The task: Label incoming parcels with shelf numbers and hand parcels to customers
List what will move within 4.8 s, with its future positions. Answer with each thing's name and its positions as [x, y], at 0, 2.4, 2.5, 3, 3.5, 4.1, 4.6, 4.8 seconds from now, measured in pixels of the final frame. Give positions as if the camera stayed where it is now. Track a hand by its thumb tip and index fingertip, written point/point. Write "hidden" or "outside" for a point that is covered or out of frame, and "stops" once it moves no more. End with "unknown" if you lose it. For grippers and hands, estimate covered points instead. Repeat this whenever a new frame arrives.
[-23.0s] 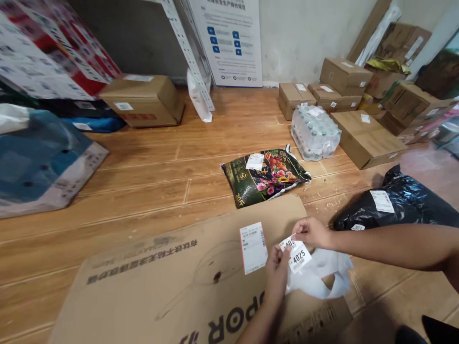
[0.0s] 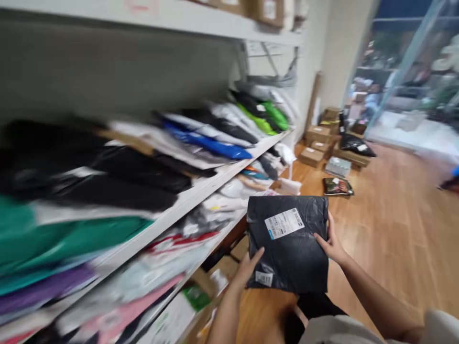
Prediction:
dark gray plastic mailer parcel: [288, 243] outside outside outside outside outside outside outside
left hand: [262, 248]/[264, 245] outside outside outside outside outside outside outside
right hand: [314, 232]/[315, 217] outside outside outside outside outside outside outside

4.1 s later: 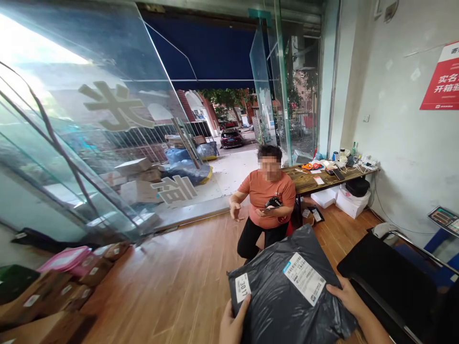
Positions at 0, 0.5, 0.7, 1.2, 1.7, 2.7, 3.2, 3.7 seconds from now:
dark gray plastic mailer parcel: [288, 291] [300, 241] [299, 211] [304, 169] [307, 160] [305, 153] stops
left hand: [247, 293]/[244, 292] [265, 245]/[263, 247] [273, 221]/[273, 225] [296, 190]/[292, 188] [297, 181]/[295, 185] [301, 174]/[299, 180] unknown
right hand: [327, 285]/[320, 280] [331, 256]/[326, 256] [328, 234]/[325, 236] [323, 192]/[323, 197] [316, 172]/[316, 176] [314, 178]/[321, 177] stops

